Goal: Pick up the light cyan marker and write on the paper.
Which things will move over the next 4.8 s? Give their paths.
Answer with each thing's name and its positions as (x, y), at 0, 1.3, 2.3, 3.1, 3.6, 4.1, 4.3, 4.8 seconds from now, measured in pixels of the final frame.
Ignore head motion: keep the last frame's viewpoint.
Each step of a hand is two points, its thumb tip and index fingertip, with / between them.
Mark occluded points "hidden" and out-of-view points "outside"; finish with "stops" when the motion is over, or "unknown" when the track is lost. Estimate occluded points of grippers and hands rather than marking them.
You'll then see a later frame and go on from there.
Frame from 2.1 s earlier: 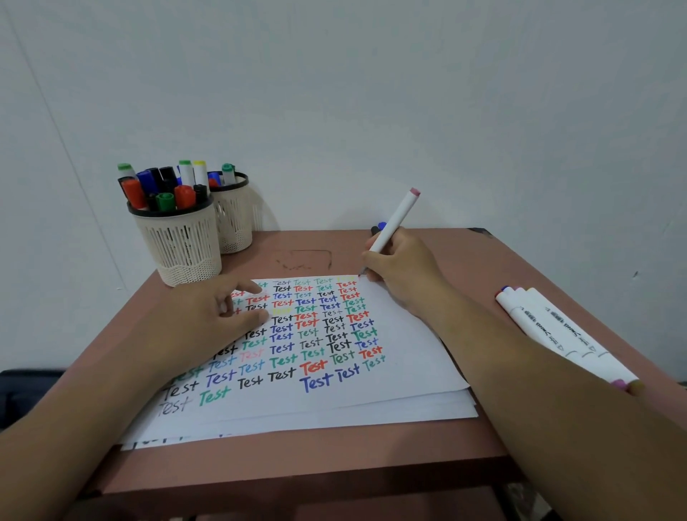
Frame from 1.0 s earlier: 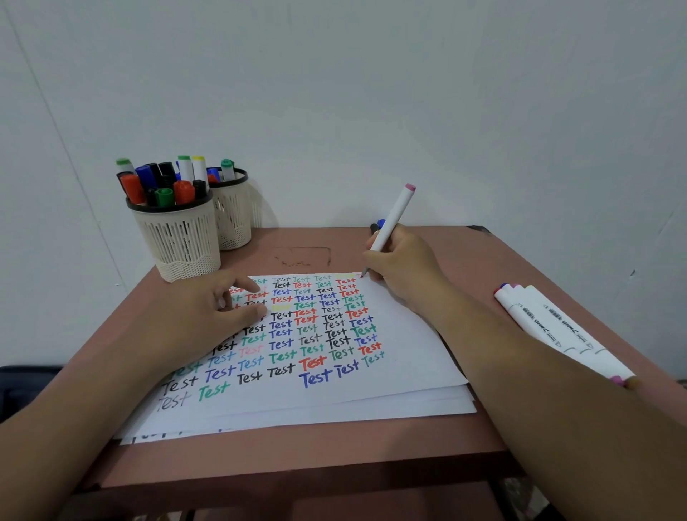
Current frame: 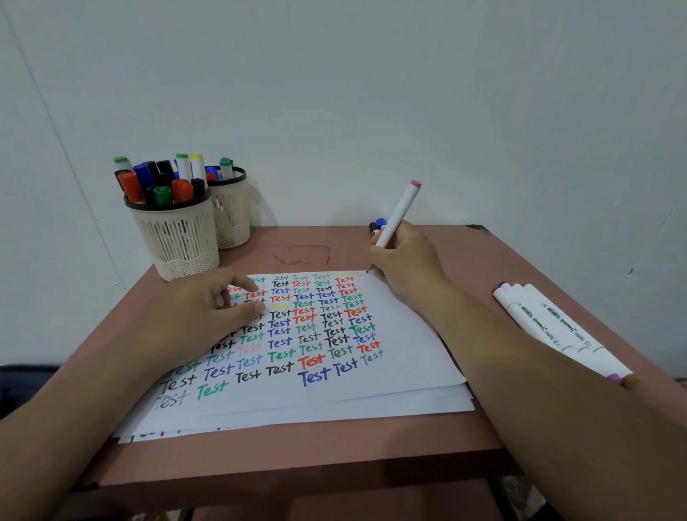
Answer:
white marker with pink ends: (396, 217) (405, 220) (326, 250) (298, 271) (287, 222) (256, 109) (244, 139) (238, 166)
left hand: (265, 298)/(257, 288) (253, 296)/(246, 260) (254, 295)/(258, 280) (255, 292)/(252, 284) (263, 289)/(226, 233) (248, 275)/(222, 243) (252, 281)/(226, 250) (256, 286)/(231, 255)
right hand: (373, 249)/(373, 240) (376, 244)/(373, 236) (325, 254)/(315, 248) (310, 275)/(317, 266) (295, 231)/(286, 224) (259, 109)/(270, 97) (242, 141)/(244, 134) (286, 171)/(277, 159)

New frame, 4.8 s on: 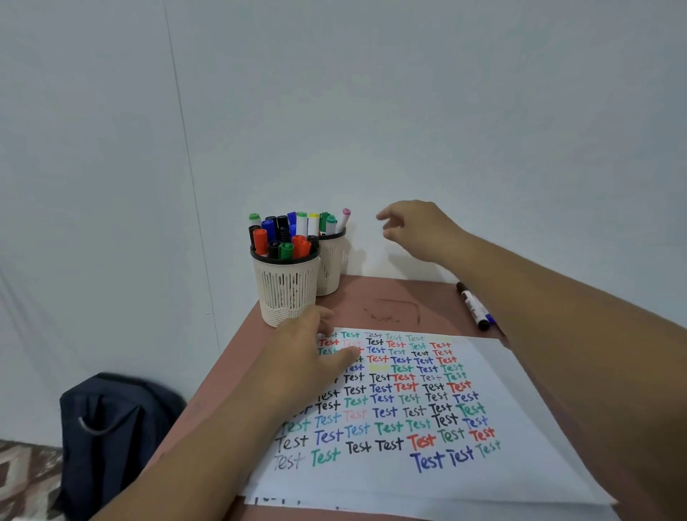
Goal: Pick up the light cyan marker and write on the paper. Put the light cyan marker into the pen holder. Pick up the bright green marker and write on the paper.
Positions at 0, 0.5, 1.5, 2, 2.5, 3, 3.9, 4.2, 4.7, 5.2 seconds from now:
white marker with black cap: (472, 306) (482, 309) (372, 317) (450, 304) (522, 311) (510, 320) stops
left hand: (359, 345)/(334, 310) (362, 349)/(338, 314) (356, 328)/(350, 339) (360, 335)/(352, 300) (389, 376)/(384, 335) (389, 377)/(380, 352) (384, 377)/(375, 355) stops
right hand: (387, 229)/(378, 217) (494, 316)/(473, 312) (376, 305)/(379, 297) (456, 279)/(450, 282) (484, 317)/(488, 307) (475, 325)/(480, 318) (480, 326)/(484, 320) (479, 327)/(483, 321) (485, 327)/(488, 319) (486, 331)/(488, 322)

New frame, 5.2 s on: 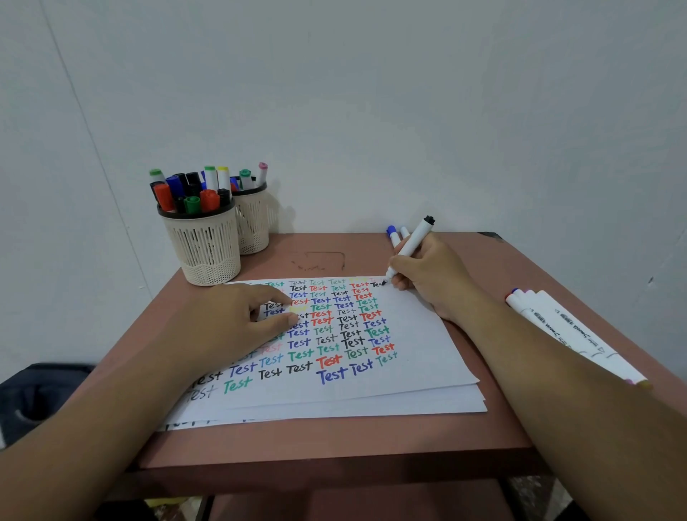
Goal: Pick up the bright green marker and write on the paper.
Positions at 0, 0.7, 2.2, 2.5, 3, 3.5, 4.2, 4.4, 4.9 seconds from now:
white marker with black cap: (409, 248) (411, 248) (343, 263) (331, 275) (308, 289) (293, 277) (250, 108) (242, 157) hidden
left hand: (296, 313)/(291, 298) (295, 312)/(291, 299) (281, 299)/(283, 282) (283, 301)/(287, 287) (274, 294)/(278, 297) (280, 288)/(278, 278) (267, 281)/(251, 261) (267, 281)/(252, 261) (278, 291)/(264, 263)
right hand: (398, 267)/(401, 259) (400, 266)/(401, 255) (350, 269)/(361, 253) (339, 282)/(349, 265) (314, 300)/(327, 286) (289, 277)/(291, 271) (252, 114)/(256, 58) (240, 147)/(229, 125) (328, 187)/(306, 191)

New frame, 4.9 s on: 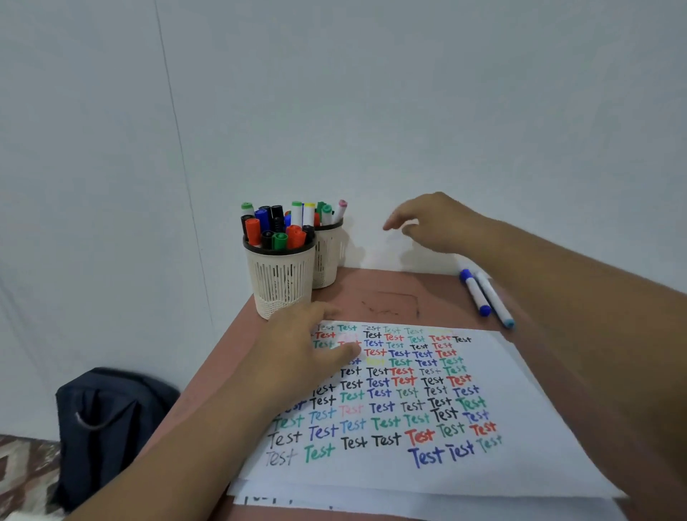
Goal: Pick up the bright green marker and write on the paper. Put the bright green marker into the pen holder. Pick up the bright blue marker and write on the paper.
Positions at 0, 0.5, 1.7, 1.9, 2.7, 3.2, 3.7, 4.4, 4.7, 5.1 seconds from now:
whiteboard marker with dark blue cap: (476, 292) (484, 296) (451, 295) (526, 299) (520, 316) (521, 318) (529, 316) stops
left hand: (360, 341)/(343, 306) (369, 346)/(350, 311) (357, 334)/(339, 288) (376, 342)/(354, 316) (370, 352)/(361, 341) stops
right hand: (409, 227)/(386, 230) (497, 299)/(468, 309) (442, 270)/(435, 277) (481, 301)/(498, 287) (474, 329)/(480, 323) (470, 325)/(475, 320) (479, 325)/(485, 320) (476, 328)/(481, 321) (480, 328)/(483, 322) (480, 323)/(484, 318)

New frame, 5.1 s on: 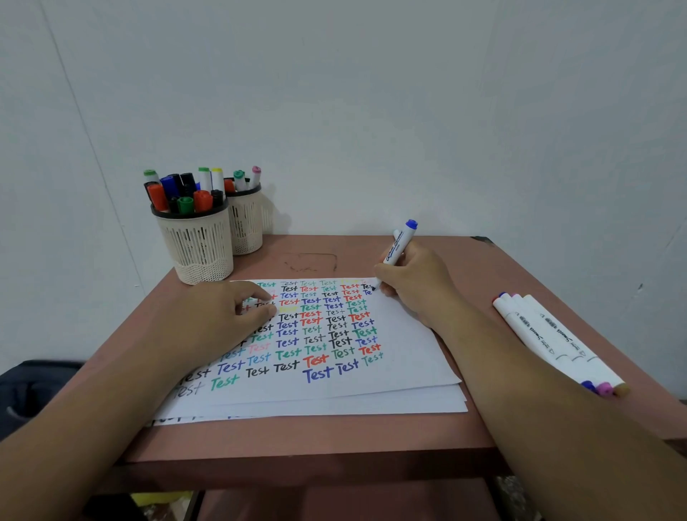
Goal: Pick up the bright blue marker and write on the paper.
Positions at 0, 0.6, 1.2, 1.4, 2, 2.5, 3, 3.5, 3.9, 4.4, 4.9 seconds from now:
whiteboard marker with dark blue cap: (396, 249) (398, 248) (399, 248) (401, 247) (395, 241) (332, 267) (307, 285) (299, 288) (319, 221) (258, 124) (245, 146)
left hand: (275, 300)/(272, 291) (274, 301)/(270, 294) (276, 300)/(272, 293) (276, 300)/(269, 291) (261, 296)/(252, 245) (259, 292)/(267, 267) (262, 296)/(276, 275) (256, 289)/(271, 284) (269, 281)/(251, 251) (258, 281)/(247, 261) (260, 285)/(251, 263)
right hand: (380, 268)/(384, 264) (381, 268)/(385, 266) (384, 269)/(386, 265) (385, 269)/(389, 266) (375, 253)/(393, 236) (334, 278)/(340, 264) (311, 298)/(322, 283) (298, 297)/(301, 287) (326, 239)/(314, 212) (262, 132)/(276, 82) (249, 154)/(254, 111)

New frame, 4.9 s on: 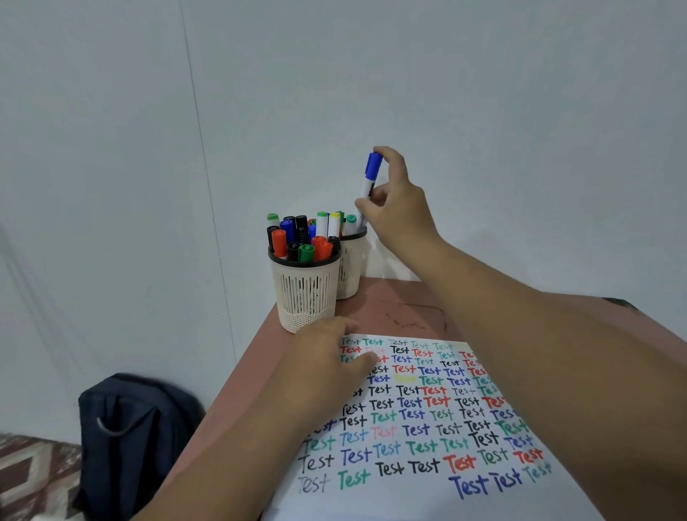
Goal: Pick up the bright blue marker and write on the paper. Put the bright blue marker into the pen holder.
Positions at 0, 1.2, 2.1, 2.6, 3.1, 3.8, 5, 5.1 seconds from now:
whiteboard marker with dark blue cap: (367, 191) (364, 229) stops
white marker with light cyan ends: hidden (510, 326) (512, 340) (623, 346) stops
left hand: (375, 348)/(361, 318) (410, 374)/(386, 320) (402, 351)/(381, 295) (424, 394)/(412, 355) (425, 397)/(408, 366) stops
right hand: (364, 199)/(375, 154) (496, 331)/(505, 328) (471, 301)/(470, 306) (515, 350)/(532, 336) (509, 354)/(526, 344) (509, 354)/(526, 343) (519, 353)/(533, 344) (517, 354)/(533, 344)

